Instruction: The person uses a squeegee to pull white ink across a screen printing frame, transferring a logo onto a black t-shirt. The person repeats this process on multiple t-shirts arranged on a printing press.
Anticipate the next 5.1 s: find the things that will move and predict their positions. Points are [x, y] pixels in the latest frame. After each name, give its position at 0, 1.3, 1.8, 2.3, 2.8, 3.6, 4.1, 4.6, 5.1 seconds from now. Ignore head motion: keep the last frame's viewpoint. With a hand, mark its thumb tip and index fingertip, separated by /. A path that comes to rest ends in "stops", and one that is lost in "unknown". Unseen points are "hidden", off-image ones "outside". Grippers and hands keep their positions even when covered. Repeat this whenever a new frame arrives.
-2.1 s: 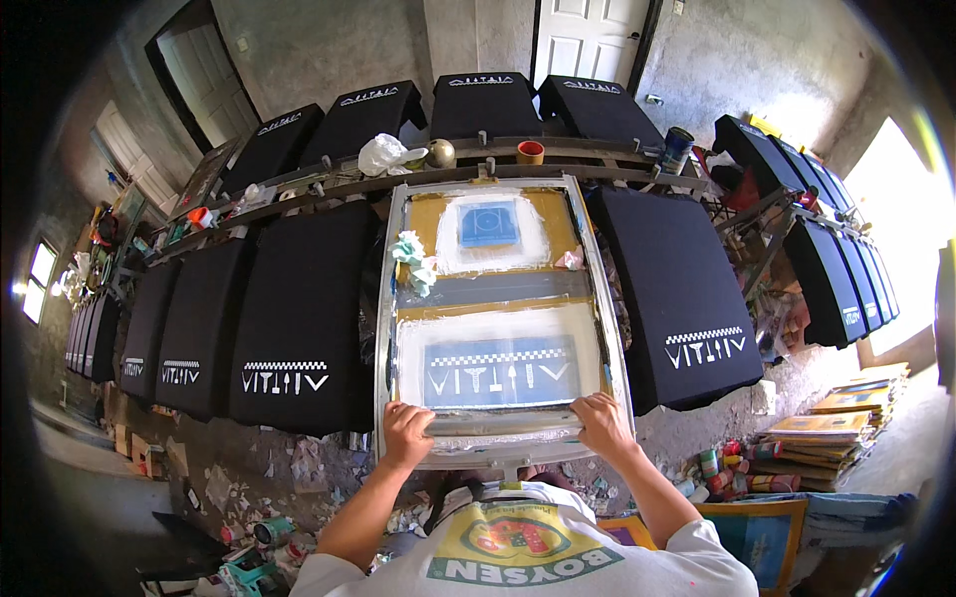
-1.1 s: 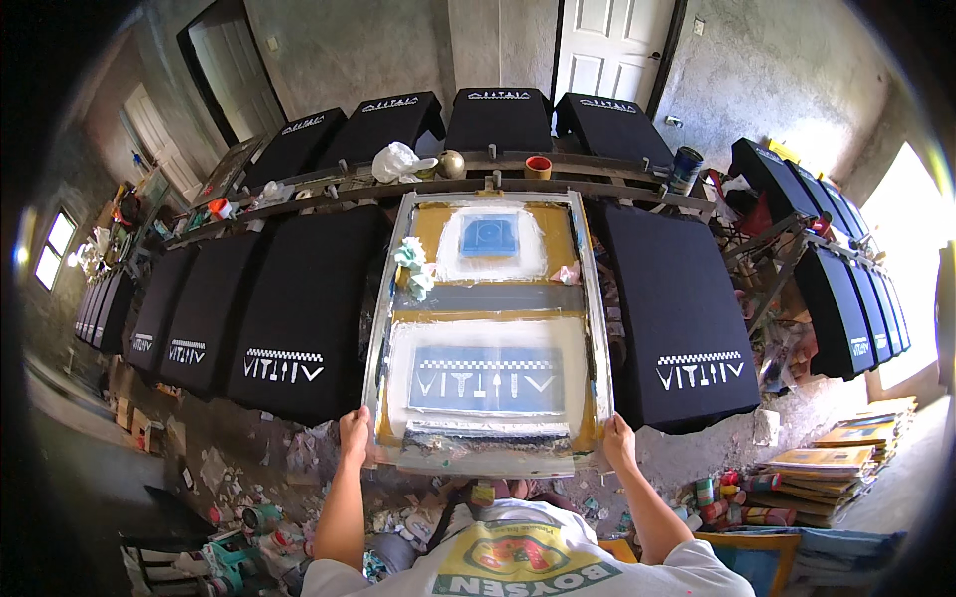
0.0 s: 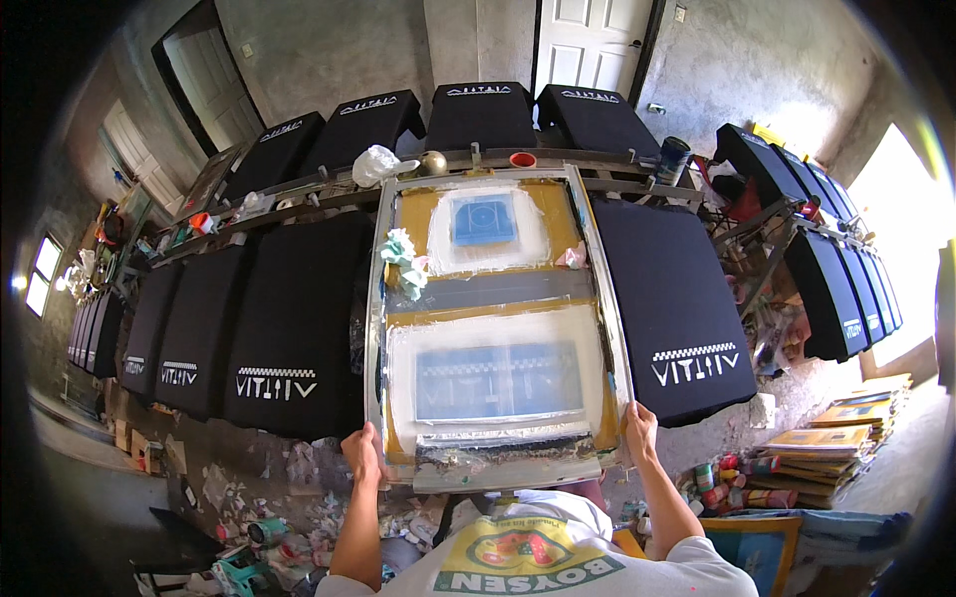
metal screen printing frame: [491, 307] [722, 312] [716, 306] [713, 302] [710, 305] [721, 306] stops
ink-stained squeegee: [506, 461] [727, 430] [728, 423] [725, 421] [724, 425] [740, 414] [725, 361] [723, 367] [719, 338]
left hand: [368, 422]/[376, 438] [639, 415]/[642, 431] [648, 408]/[646, 425] [646, 406]/[643, 422] [644, 405]/[640, 426] [709, 444]/[718, 424] [691, 370]/[698, 365] [691, 371]/[699, 366] [686, 348]/[693, 342]
right hand: [634, 401]/[624, 411] [788, 381]/[780, 385] [786, 374]/[778, 379] [786, 371]/[780, 379] [779, 374]/[774, 382] [777, 418]/[774, 400] [763, 358]/[759, 354] [761, 359]/[754, 356] [757, 339]/[751, 337]

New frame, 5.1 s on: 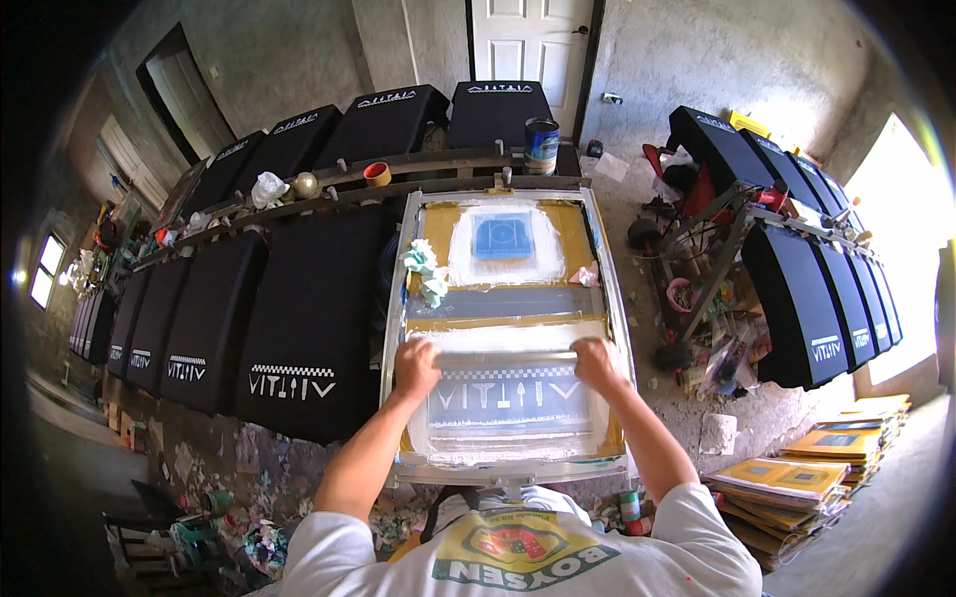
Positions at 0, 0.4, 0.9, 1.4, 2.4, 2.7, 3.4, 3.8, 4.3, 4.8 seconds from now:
metal screen printing frame: [505, 319] [505, 319] [505, 319] [505, 319] [505, 319] [505, 319] [505, 319] [510, 321] [507, 324] [532, 299]
ink-stained squeegee: [506, 358] [505, 404] [501, 451] [524, 340] [510, 420] [511, 445] [515, 465] stops
left hand: [431, 368]/[435, 361] [424, 406]/[428, 400] [419, 453]/[424, 447] [448, 351]/[454, 344] [431, 422]/[437, 414] [436, 445]/[440, 439] [408, 465]/[409, 453] [388, 428]/[388, 439] [384, 427]/[388, 446] [384, 408]/[388, 427]
right hand: [582, 363]/[574, 359] [585, 397]/[574, 394] [581, 439]/[573, 437] [598, 347]/[589, 339] [588, 419]/[580, 411] [589, 445]/[582, 434] [611, 473]/[605, 448] [643, 422]/[635, 433] [645, 421]/[638, 432] [663, 436]/[655, 446]

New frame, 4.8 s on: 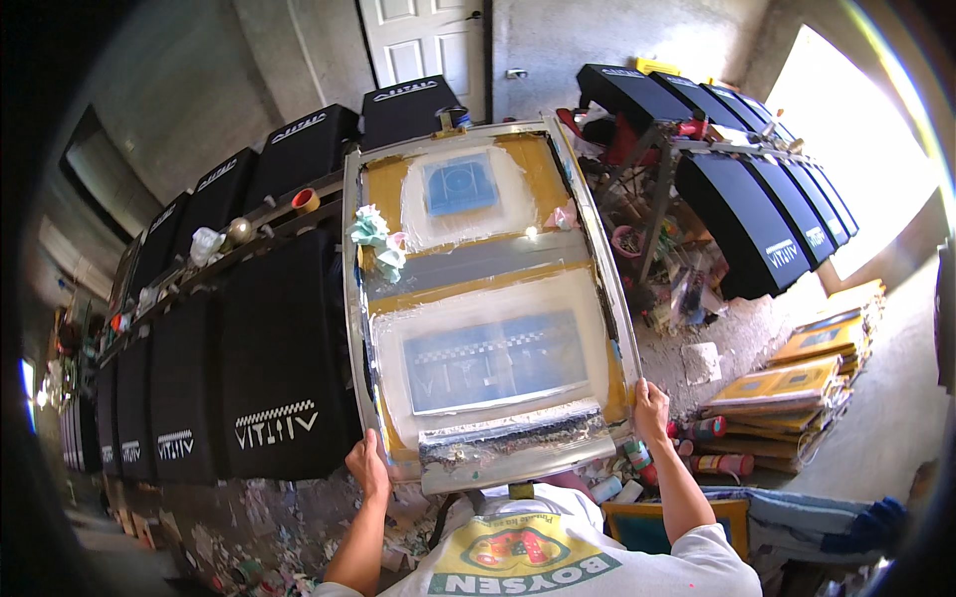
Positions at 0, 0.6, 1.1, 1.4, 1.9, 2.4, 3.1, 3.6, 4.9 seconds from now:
metal screen printing frame: [478, 284] [695, 305] [776, 299] [785, 290] [791, 240] [796, 207] [796, 199] [800, 230] [794, 241]
ink-stained squeegee: [515, 452] [685, 477] [759, 436] [769, 416] [791, 344] [804, 298] [820, 284] [826, 306] [819, 311]
left hand: [368, 429]/[377, 447] [560, 450]/[563, 465] [692, 395]/[690, 418] [713, 363]/[711, 386] [739, 287]/[737, 307] [758, 244]/[761, 259] [796, 270]/[797, 280] [811, 314]/[813, 327] [805, 318]/[805, 328]
right hand: [642, 380]/[639, 392] [775, 422]/[765, 431] [819, 410]/[810, 415] [821, 401]/[813, 406] [834, 339]/[828, 346] [840, 297]/[835, 303] [837, 262]/[833, 268] [834, 269]/[832, 276] [827, 274]/[824, 280]

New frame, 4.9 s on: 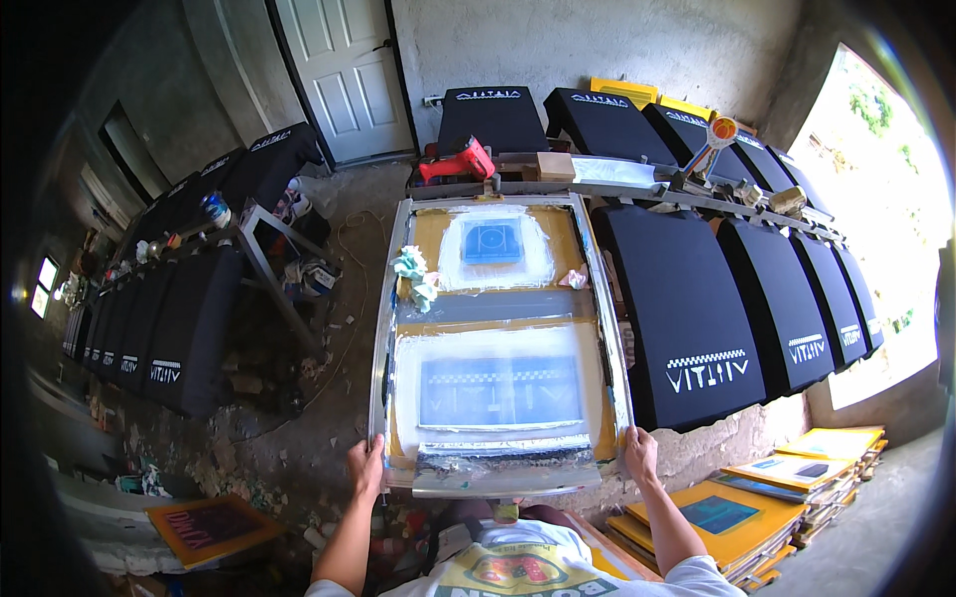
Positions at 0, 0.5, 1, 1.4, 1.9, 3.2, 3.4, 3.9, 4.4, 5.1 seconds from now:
ink-stained squeegee: [505, 472] [506, 470] [504, 471] [498, 470] [493, 369] [495, 426] [480, 349] [502, 457] [505, 408] [495, 384]
left hand: [378, 436]/[381, 451] [382, 433]/[382, 450] [382, 434]/[377, 442] [425, 485]/[429, 467] [419, 374]/[425, 371] [417, 429]/[423, 425] [411, 362]/[414, 357] [422, 453]/[429, 446] [431, 408]/[436, 404] [424, 386]/[428, 383]
right hand: [632, 425]/[628, 433] [629, 422]/[626, 431] [626, 420]/[627, 427] [571, 482]/[569, 458] [566, 372]/[563, 371] [575, 418]/[569, 417] [555, 350]/[550, 352] [580, 441]/[572, 439] [580, 404]/[573, 398] [570, 382]/[563, 377]

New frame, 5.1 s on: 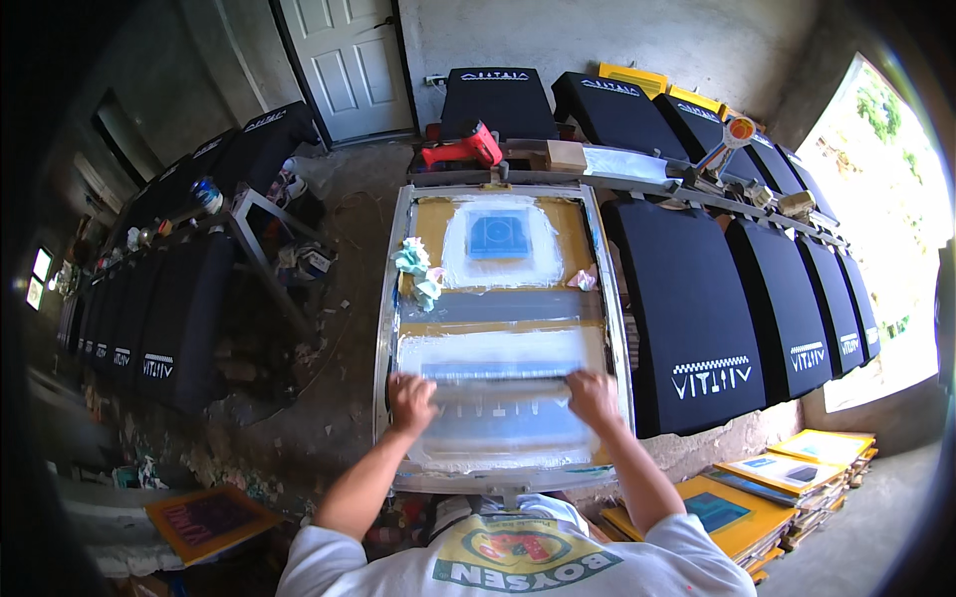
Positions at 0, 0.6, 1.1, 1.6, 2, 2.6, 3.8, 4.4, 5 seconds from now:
metal screen printing frame: [500, 322] [500, 322] [500, 322] [500, 322] [503, 325] [501, 323] [490, 304] stops
ink-stained squeegee: [502, 390] [500, 378] [506, 394] [505, 477] [511, 475] [511, 476] [489, 473] stops
left hand: [427, 390]/[432, 388] [426, 383]/[430, 381] [423, 391]/[430, 389] [423, 488]/[430, 480] [380, 434]/[381, 445] [374, 429]/[380, 444] [355, 416]/[359, 432] [354, 422]/[354, 440] [353, 425]/[350, 444]
right hand: [578, 388]/[571, 383] [581, 382]/[575, 373] [594, 396]/[588, 390] [584, 492]/[579, 465] [632, 434]/[629, 436] [639, 427]/[631, 439] [633, 434]/[625, 450] [631, 430]/[625, 442] [628, 434]/[621, 443]

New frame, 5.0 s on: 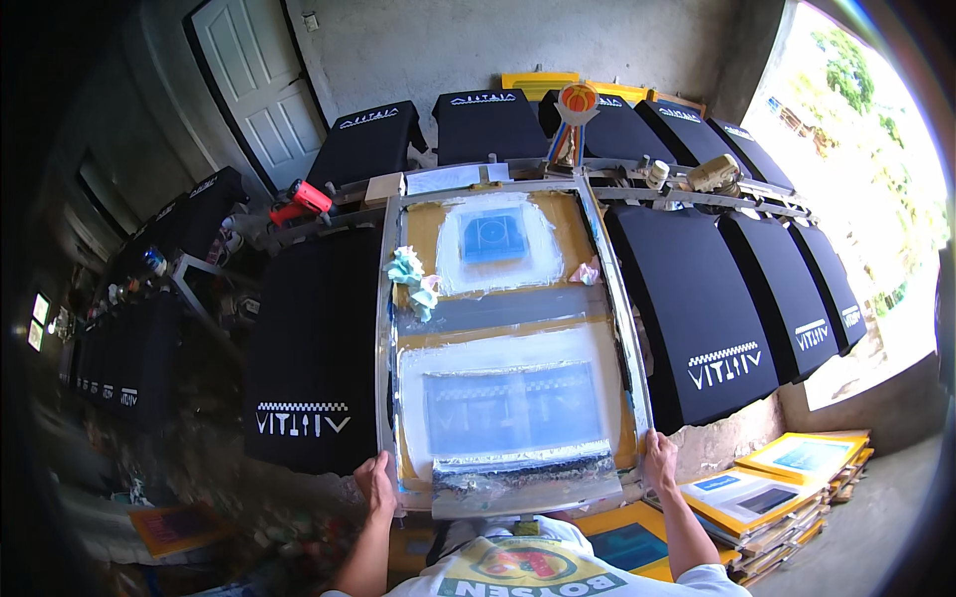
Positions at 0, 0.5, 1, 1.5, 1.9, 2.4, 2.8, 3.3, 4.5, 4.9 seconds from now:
metal screen printing frame: [502, 324] [487, 332] [512, 347] [517, 344] stops
ink-stained squeegee: [526, 487] [512, 492] [544, 499] [541, 492] [548, 484] [544, 484] [541, 483] [538, 469] [534, 450] [527, 407]
left hand: [381, 454]/[381, 473] [372, 460]/[374, 477] [400, 477]/[403, 492] [398, 465]/[398, 484] [405, 458]/[408, 476] [408, 452]/[410, 470] [409, 467]/[404, 461] [467, 477]/[474, 470] [454, 451]/[461, 447] [451, 417]/[457, 412]
right hand: [652, 429]/[646, 440] [644, 435]/[640, 444] [662, 433]/[658, 443] [657, 432]/[652, 443] [660, 426]/[654, 436] [655, 424]/[649, 434] [636, 434]/[643, 415] [615, 460]/[609, 446] [612, 427]/[606, 427] [603, 395]/[597, 395]

